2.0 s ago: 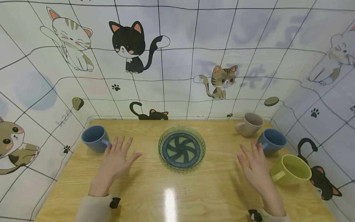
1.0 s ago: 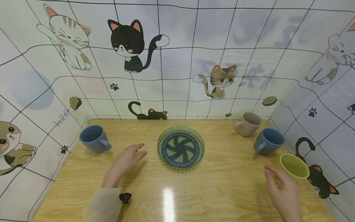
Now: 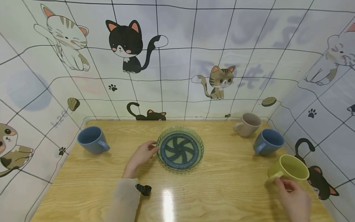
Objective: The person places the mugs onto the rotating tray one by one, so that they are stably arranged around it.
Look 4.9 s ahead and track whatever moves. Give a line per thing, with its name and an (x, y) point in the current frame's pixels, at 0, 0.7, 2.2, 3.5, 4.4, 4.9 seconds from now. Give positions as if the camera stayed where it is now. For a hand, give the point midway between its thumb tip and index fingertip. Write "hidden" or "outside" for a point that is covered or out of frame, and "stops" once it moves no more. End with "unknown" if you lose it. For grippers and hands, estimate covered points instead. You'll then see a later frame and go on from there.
yellow-green mug: (289, 170) (289, 169) (265, 152) (206, 129) (183, 126) (181, 128)
right hand: (282, 179) (275, 177) (276, 169) (221, 139) (199, 132) (196, 131)

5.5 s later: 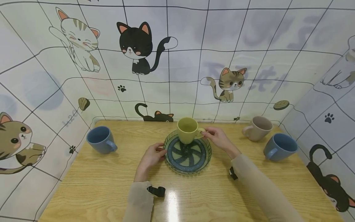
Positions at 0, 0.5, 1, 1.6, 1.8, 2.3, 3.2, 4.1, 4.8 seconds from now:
right hand: (203, 132) (203, 131) (202, 129) (214, 124) (218, 126) (232, 133) (260, 147) (276, 154) (270, 155)

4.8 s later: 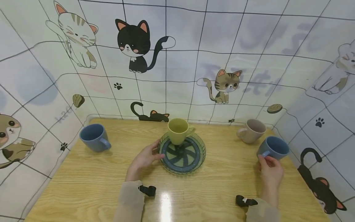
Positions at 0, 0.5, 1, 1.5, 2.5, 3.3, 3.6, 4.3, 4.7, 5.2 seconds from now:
blue mug: (273, 149) (273, 148) (273, 151) (277, 154) (254, 131) (215, 130) (206, 133) (200, 134) (199, 135) (196, 136)
right hand: (263, 157) (262, 155) (269, 162) (277, 165) (255, 148) (223, 147) (215, 149) (210, 149) stops

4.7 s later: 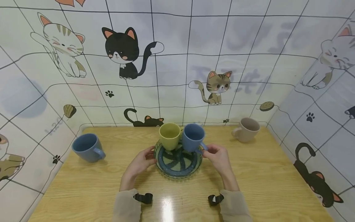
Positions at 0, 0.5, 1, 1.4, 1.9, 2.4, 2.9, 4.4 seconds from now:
blue mug: (193, 137) (189, 138) (189, 138) (188, 138) (185, 138) stops
right hand: (204, 151) (203, 150) (203, 149) (203, 148) (204, 149) (212, 148) (231, 144) (235, 132)

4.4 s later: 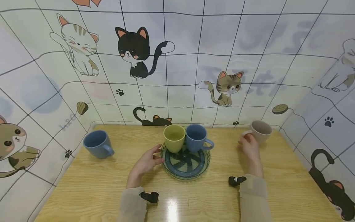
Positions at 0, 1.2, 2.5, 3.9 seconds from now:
beige mug: (259, 132) (258, 135) (248, 138) (213, 137)
right hand: (246, 135) (255, 141) (250, 147) (223, 152)

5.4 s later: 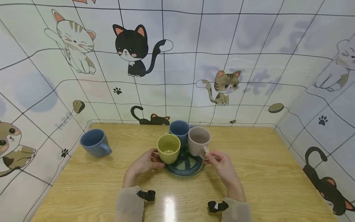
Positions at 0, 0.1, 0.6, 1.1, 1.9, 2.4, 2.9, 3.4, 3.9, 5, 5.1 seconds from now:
left hand: (164, 158) (164, 158) (164, 158) (164, 157) (164, 157) (164, 157) (159, 155) (151, 151) (140, 148) (116, 150) (114, 151)
right hand: (207, 156) (207, 156) (208, 156) (208, 154) (208, 152) (207, 150) (208, 149) (212, 150) (211, 153) stops

